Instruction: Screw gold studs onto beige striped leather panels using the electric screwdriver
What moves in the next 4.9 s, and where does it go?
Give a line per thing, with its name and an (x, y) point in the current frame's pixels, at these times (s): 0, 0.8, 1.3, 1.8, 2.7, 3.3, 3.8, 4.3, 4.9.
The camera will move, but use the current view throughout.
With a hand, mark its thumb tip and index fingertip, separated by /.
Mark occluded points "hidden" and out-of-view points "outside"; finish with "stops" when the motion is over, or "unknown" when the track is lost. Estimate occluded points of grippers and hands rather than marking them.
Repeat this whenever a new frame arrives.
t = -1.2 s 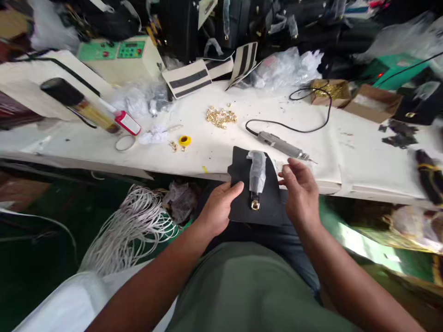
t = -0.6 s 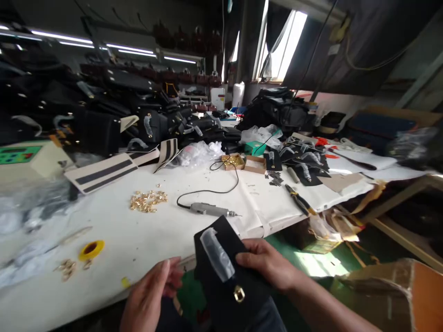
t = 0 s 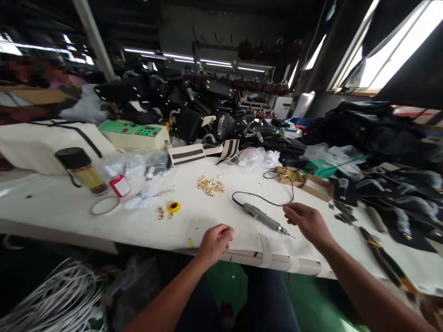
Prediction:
beige striped leather panel with black reverse: (186, 154) (186, 157) (190, 160) (201, 242) (167, 305) (165, 305) (166, 280) (175, 277) (177, 270)
small gold handle fitting: hidden hidden hidden hidden hidden (179, 221) (168, 255) (173, 268) (178, 266)
right hand: (285, 210)/(284, 211) (192, 160)/(195, 155) (184, 159)/(179, 154) (200, 230)/(184, 234) (166, 223)/(178, 222) (173, 221)/(176, 222) (168, 256)/(171, 259) (176, 270)/(176, 274) (183, 269)/(181, 275)

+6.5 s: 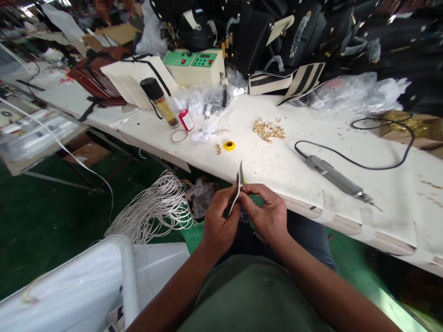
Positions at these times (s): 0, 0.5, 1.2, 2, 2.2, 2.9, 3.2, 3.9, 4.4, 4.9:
beige striped leather panel with black reverse: (237, 191) (256, 200) (285, 216) (281, 214) (281, 215) (279, 213) stops
left hand: (238, 204)/(240, 187) (258, 217)/(255, 187) (287, 196)/(282, 189) (293, 187)/(290, 182) (291, 187)/(290, 182) (291, 187)/(289, 178) (290, 185)/(295, 176) (291, 183)/(293, 180) stops
right hand: (242, 194)/(241, 192) (259, 190)/(254, 193) (300, 196)/(291, 199) (298, 186)/(300, 189) (295, 188)/(301, 190) (297, 186)/(303, 187) (297, 186)/(296, 185) (402, 188)/(397, 187) (439, 201)/(432, 202) unknown

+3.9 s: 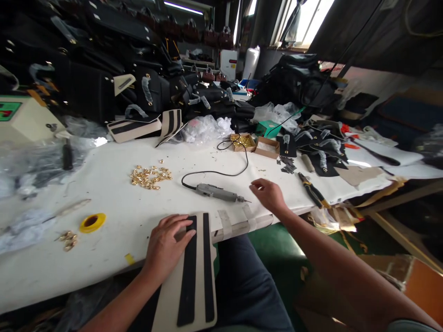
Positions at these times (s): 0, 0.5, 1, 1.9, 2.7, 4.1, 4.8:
beige striped leather panel with black reverse: (190, 272) (189, 274) (190, 274) (195, 277) (195, 281) (194, 277) (195, 277)
grey electric screwdriver: (219, 193) (219, 193) (219, 193) (219, 193) (219, 193) (218, 194) (206, 190)
right hand: (252, 187)/(252, 186) (270, 182)/(270, 183) unknown

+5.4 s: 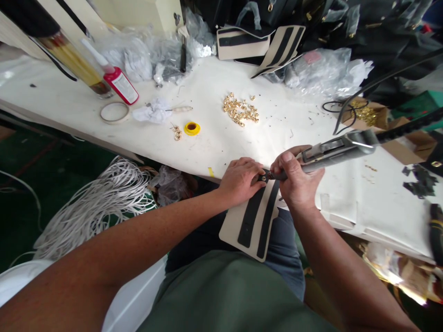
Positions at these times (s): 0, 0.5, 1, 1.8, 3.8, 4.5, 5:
beige striped leather panel with black reverse: (250, 216) (251, 217) (252, 217) (250, 206) (231, 256) (198, 233) (192, 223)
grey electric screwdriver: (327, 152) (316, 154) (315, 154) (288, 151) (308, 168) stops
left hand: (264, 184)/(264, 176) (264, 184)/(266, 174) (265, 184)/(267, 177) (260, 182)/(265, 174) (233, 242)/(232, 240) (195, 230)/(198, 226) (186, 226)/(190, 221)

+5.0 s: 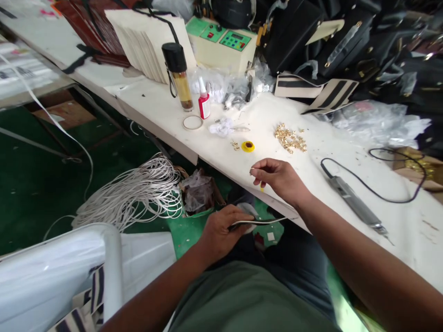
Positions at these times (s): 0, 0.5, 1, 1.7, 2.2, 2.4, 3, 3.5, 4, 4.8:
beige striped leather panel with black reverse: (255, 224) (294, 254) (311, 271) (317, 271) (330, 283) (331, 284) (326, 271) (334, 281) (324, 267) (290, 232)
small gold handle fitting: (251, 172) (301, 242) (323, 261) (329, 263) (329, 266) (330, 269) (325, 260) (334, 270) hidden hidden
left hand: (249, 225)/(253, 222) (280, 247)/(291, 245) (302, 266)/(310, 261) (305, 264)/(317, 259) (315, 275)/(327, 267) (319, 281)/(332, 270) (307, 262)/(327, 259) (318, 273)/(342, 272) (315, 257)/(324, 256) (306, 210)/(305, 207)
right hand: (250, 171)/(252, 173) (308, 244)/(300, 236) (329, 266)/(318, 257) (339, 269)/(324, 264) (341, 305)/(336, 273) (335, 288)/(341, 279) (335, 278)/(336, 272) (342, 284)/(342, 270) (336, 270)/(329, 265) (315, 208)/(319, 215)

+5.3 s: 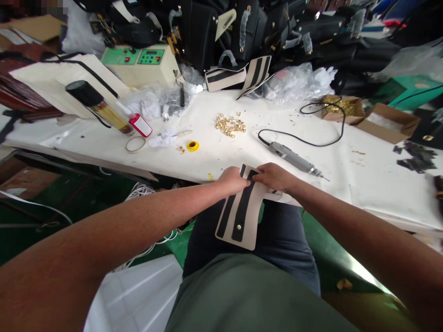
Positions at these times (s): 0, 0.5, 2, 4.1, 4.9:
beige striped leather panel with black reverse: (241, 208) (241, 209) (245, 191) (239, 210) hidden
left hand: (250, 185)/(249, 183) (249, 184)/(246, 175) (246, 179)/(246, 174) (250, 184)/(250, 177) (253, 190)/(250, 181)
right hand: (255, 178)/(259, 183) (254, 179)/(255, 180) (287, 180)/(282, 181) (273, 179)/(273, 181) unknown

